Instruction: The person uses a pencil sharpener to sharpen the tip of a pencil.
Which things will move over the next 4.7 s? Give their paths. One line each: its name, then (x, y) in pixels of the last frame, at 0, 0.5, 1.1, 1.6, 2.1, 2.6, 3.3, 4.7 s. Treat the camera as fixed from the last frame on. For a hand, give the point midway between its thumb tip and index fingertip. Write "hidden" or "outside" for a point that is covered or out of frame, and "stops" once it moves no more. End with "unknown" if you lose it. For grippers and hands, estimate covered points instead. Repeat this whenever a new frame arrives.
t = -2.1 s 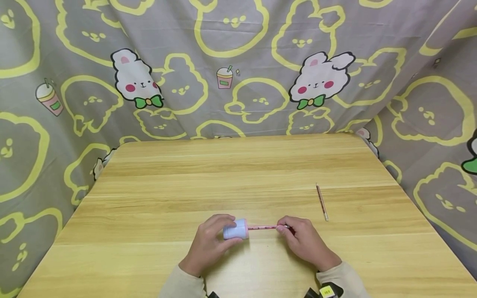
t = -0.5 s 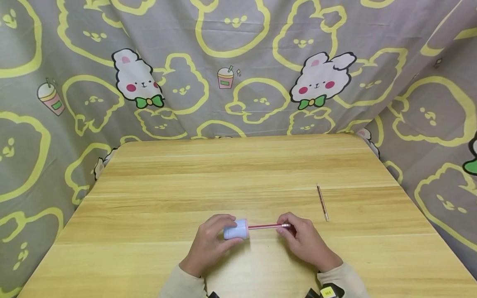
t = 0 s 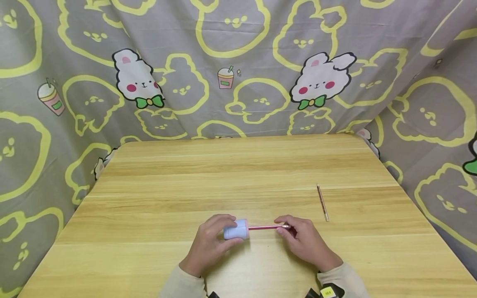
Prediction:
red striped pencil: (267, 227) (267, 227) (267, 228) (267, 226) (267, 227) (268, 228) (268, 229) (277, 220)
right hand: (277, 229) (278, 232) (277, 231) (277, 231) (278, 230) (278, 231) (276, 232) (288, 223)

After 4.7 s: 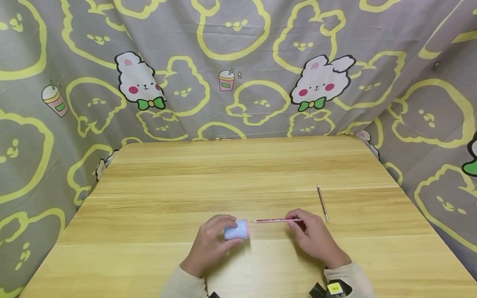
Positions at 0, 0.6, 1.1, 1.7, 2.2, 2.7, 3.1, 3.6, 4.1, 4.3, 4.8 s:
red striped pencil: (277, 220) (285, 212) (288, 207) (299, 195) (303, 196) (304, 201) (303, 205) (303, 207) stops
right hand: (288, 223) (296, 216) (298, 215) (305, 210) (307, 210) (306, 214) (306, 217) (307, 219) (306, 221) (306, 222) (312, 214)

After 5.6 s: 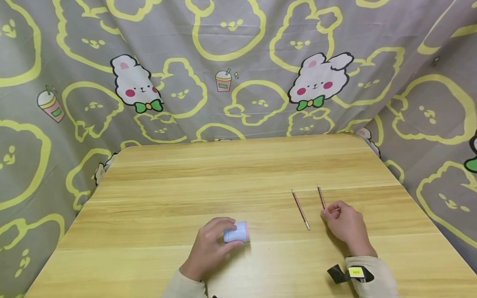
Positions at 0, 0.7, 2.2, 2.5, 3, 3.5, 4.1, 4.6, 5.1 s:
red striped pencil: (323, 204) (323, 203) (278, 221) (272, 225) (269, 226) (269, 227) (264, 232) stops
right hand: (328, 213) (329, 219) (291, 225) (284, 229) (283, 230) (283, 231) (278, 235) stops

